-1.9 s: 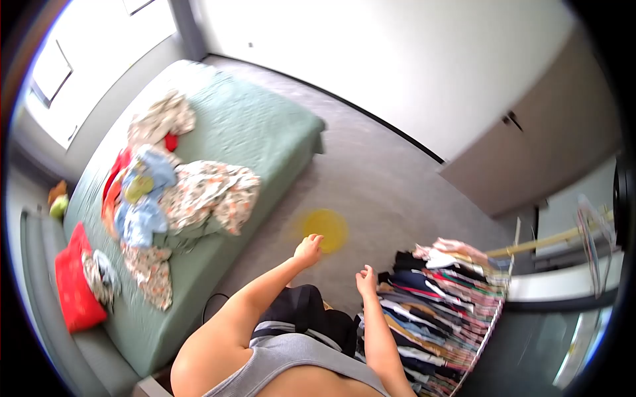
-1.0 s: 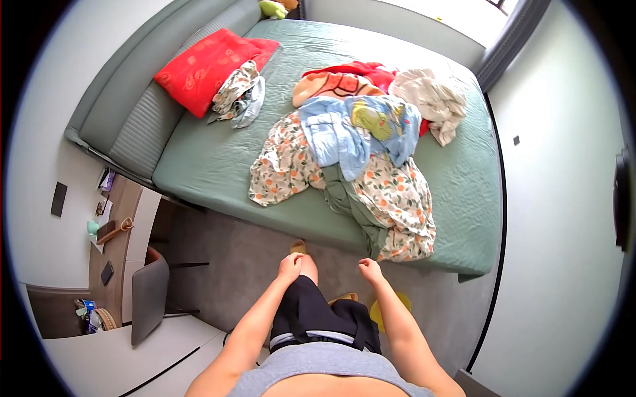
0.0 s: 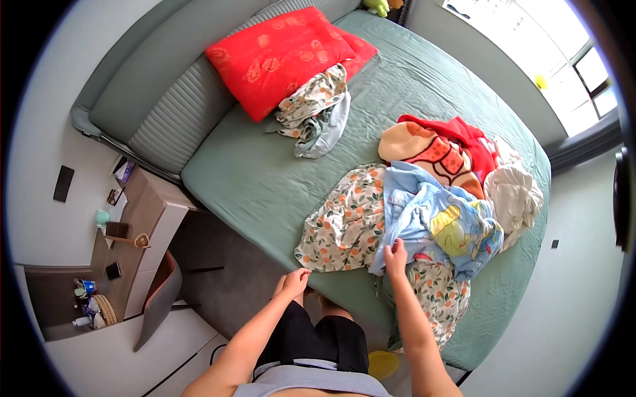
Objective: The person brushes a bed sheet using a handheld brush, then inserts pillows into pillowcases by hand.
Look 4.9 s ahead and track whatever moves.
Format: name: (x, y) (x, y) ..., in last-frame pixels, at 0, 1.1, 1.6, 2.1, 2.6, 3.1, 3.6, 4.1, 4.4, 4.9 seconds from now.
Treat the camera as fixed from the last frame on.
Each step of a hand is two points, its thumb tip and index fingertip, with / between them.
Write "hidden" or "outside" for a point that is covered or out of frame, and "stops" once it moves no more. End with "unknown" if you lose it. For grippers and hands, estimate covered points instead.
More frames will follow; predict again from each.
red patterned pillow: (276, 58) (276, 58) (276, 58) (276, 58) (276, 58) (266, 61) (284, 83) (310, 130) (310, 134) (375, 151)
green and floral pillowcase: (322, 131) (322, 131) (322, 131) (322, 131) (322, 131) (321, 136) (347, 185) (328, 173) stops
left hand: (307, 273)/(310, 270) (274, 143)/(272, 142) (253, 169)/(252, 170) (227, 266)/(226, 272) (238, 197)/(230, 193) (253, 89)/(251, 99) (288, 121)/(298, 129) (282, 175)/(279, 180) (276, 145)/(271, 150) (318, 152)/(315, 149)
right hand: (388, 246)/(393, 240) (306, 189)/(308, 187) (304, 193)/(304, 191) (290, 218)/(290, 217) (311, 173)/(320, 168) (317, 139)/(316, 143) (351, 190)/(349, 194) (352, 172)/(365, 166) (343, 150)/(355, 154) (368, 174)/(384, 165)

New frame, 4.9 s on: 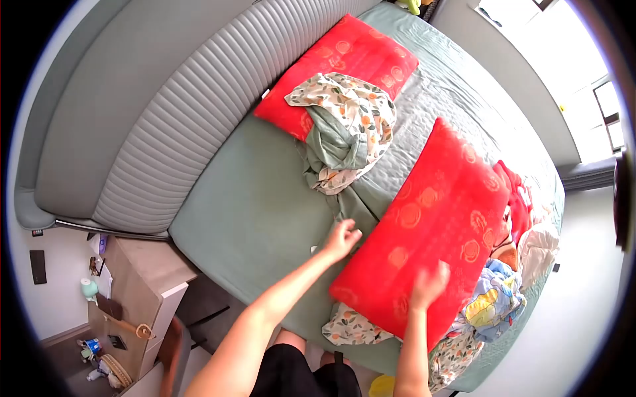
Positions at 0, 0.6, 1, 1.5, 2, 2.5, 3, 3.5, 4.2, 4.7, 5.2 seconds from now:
red patterned pillow: (429, 233) (423, 202) stops
red patterned pillow: (343, 65) (365, 67) (369, 107) (327, 232) (309, 256) (484, 249) stops
green and floral pillowcase: (344, 127) (347, 124) (347, 178) (334, 301) (299, 337) (431, 318) (440, 317) stops
wooden handheld brush: (116, 318) (116, 318) (116, 318) (116, 318) (116, 318) (116, 318) (115, 318) (120, 309) (356, 181) (365, 142) (267, 170)
left hand: (360, 233)/(352, 221) (322, 126)/(314, 133) (306, 191)/(300, 184) (317, 331)/(308, 323) (290, 348)/(293, 338) (353, 362)/(350, 354) (141, 334)/(136, 337) (166, 337)/(164, 336) (260, 289)/(263, 286) (224, 278)/(227, 276) (218, 295)/(221, 294)
right hand: (422, 271)/(442, 262) (387, 255)/(404, 240) (386, 255)/(404, 239) (361, 307)/(381, 282) (317, 367)/(325, 351) (443, 354)/(465, 353) (211, 347)/(200, 335) (164, 351)/(160, 336) (352, 203)/(338, 218) (369, 161)/(352, 173) (284, 196)/(286, 216)

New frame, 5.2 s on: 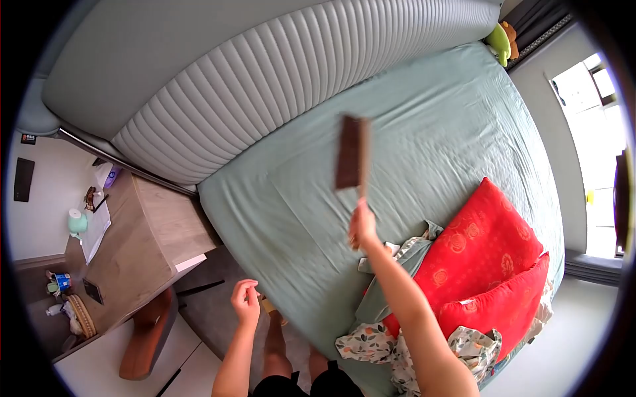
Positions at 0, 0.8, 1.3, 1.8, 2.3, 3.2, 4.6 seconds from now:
green and floral pillowcase: (471, 352) (471, 352) (471, 352) (471, 352) (471, 352) (471, 352) (454, 388)
wooden handheld brush: (356, 164) (339, 179) (381, 257) (330, 280) (289, 348) (131, 269) (126, 262)
left hand: (251, 286)/(255, 286) (224, 312)/(227, 312) (226, 323)/(229, 325) (227, 337)/(231, 339) (264, 365)/(269, 365) (140, 311)/(134, 303) outside
right hand: (363, 199)/(356, 220) (335, 213)/(330, 234) (373, 284)/(361, 299) (337, 319)/(342, 323) (306, 373)/(315, 371) (232, 374)/(232, 361) outside

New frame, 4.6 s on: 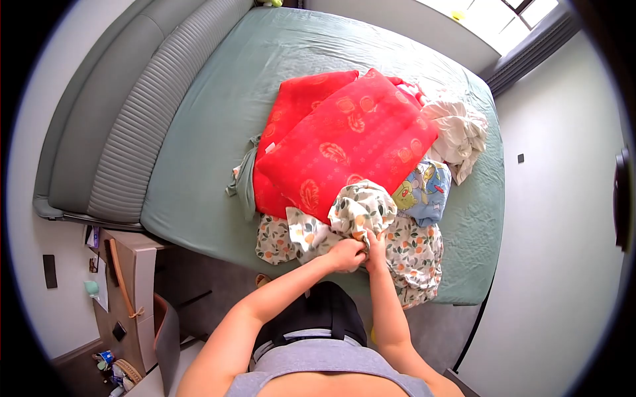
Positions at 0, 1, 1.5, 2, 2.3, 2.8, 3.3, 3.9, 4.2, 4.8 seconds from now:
red patterned pillow: (343, 144) (271, 163) (222, 235) (218, 225) stops
green and floral pillowcase: (353, 216) (338, 226) (235, 207) (181, 296) (207, 289) (219, 289) (241, 284) (259, 302) (265, 312) (259, 318)
left hand: (364, 256)/(362, 251) (215, 216)/(214, 203) (247, 308)/(247, 298) (198, 314)/(196, 314) (210, 314)/(209, 310) (235, 307)/(234, 310) (269, 312)/(268, 312) (264, 312)/(253, 313) (269, 337)/(262, 334) (274, 341)/(272, 339)
right hand: (369, 230)/(375, 225) (327, 218)/(328, 205) (219, 220)/(218, 207) (166, 278)/(169, 280) (207, 287)/(199, 284) (220, 278)/(213, 277) (234, 263)/(231, 269) (261, 292)/(259, 298) (247, 308)/(243, 312) (227, 302)/(232, 302)

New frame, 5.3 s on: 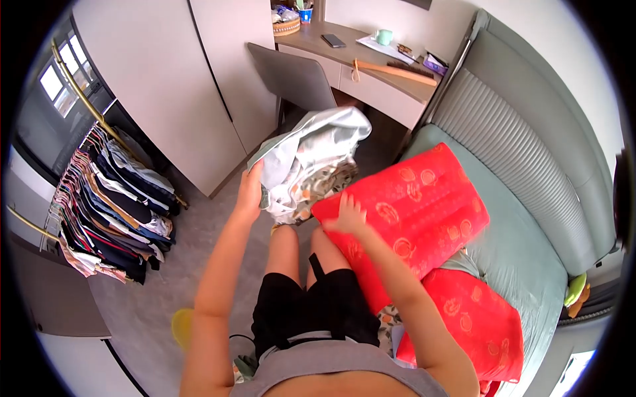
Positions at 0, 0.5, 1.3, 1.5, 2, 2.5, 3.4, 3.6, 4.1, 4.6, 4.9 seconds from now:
red patterned pillow: (407, 218) (411, 242) (382, 255) (416, 257) (386, 280) (396, 276) (391, 274) (390, 274) (391, 275) (367, 258) (348, 280)
green and floral pillowcase: (308, 164) (303, 201) (341, 213) (362, 227) (322, 277) (334, 262) (314, 257) (322, 257) (322, 257) (307, 161) (330, 172)
left hand: (256, 158)/(266, 161) (289, 160)/(298, 164) (358, 220)/(351, 211) (386, 223)/(385, 211) (338, 254)/(338, 251) (360, 234)/(353, 238) (325, 240)/(328, 230) (350, 252)/(349, 247) (336, 242)/(337, 230) (302, 144)/(302, 141) (323, 146)/(326, 143)
right hand: (326, 226)/(346, 194) (400, 294)/(387, 291) (429, 237)/(445, 230) (458, 205)/(460, 193) (416, 238)/(429, 221) (361, 250)/(378, 232) (354, 251)/(375, 233) (356, 251)/(377, 234) (369, 245)/(376, 236) (380, 260)/(381, 255) (358, 280)/(356, 275)

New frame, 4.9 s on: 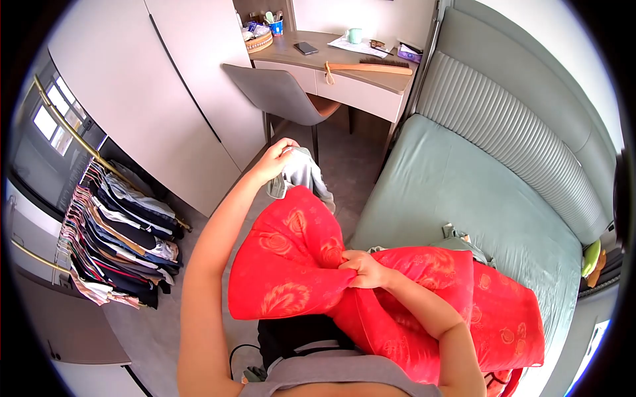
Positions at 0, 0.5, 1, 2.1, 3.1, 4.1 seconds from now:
red patterned pillow: (343, 283) (388, 257) (395, 269) (359, 277) (355, 277) (356, 270)
green and floral pillowcase: (301, 177) (317, 173) (327, 184) (289, 195) (290, 197) (303, 210)
left hand: (295, 153)/(298, 150) (266, 193)/(267, 195) (311, 214)/(312, 205) (313, 204)/(317, 200) (334, 204)/(324, 197) (268, 251)/(270, 249)
right hand: (346, 282)/(343, 277) (378, 223)/(375, 216) (363, 207)/(366, 207) (311, 238)/(319, 231) (350, 222)/(356, 220) (315, 297)/(323, 272)

